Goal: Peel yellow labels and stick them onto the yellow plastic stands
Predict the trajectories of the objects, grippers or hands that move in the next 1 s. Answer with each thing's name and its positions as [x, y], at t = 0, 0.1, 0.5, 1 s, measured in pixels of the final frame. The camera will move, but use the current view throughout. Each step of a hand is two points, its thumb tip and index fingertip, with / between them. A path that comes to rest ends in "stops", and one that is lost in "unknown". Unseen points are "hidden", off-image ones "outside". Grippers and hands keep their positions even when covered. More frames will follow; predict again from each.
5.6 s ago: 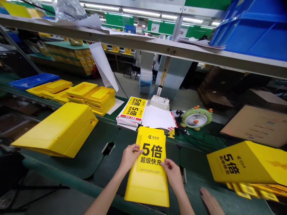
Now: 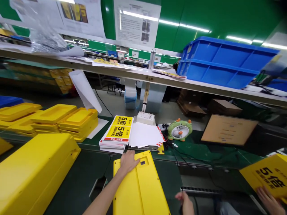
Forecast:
black power cord with plug: hidden [174, 184] [150, 160] [148, 160]
left hand: [140, 158]/[135, 156] [142, 157]/[137, 156] [131, 159]/[129, 156] [130, 160]/[129, 158]
right hand: [244, 185]/[222, 177] [195, 173]/[186, 174] [149, 160]/[150, 161] [146, 162]/[146, 162]

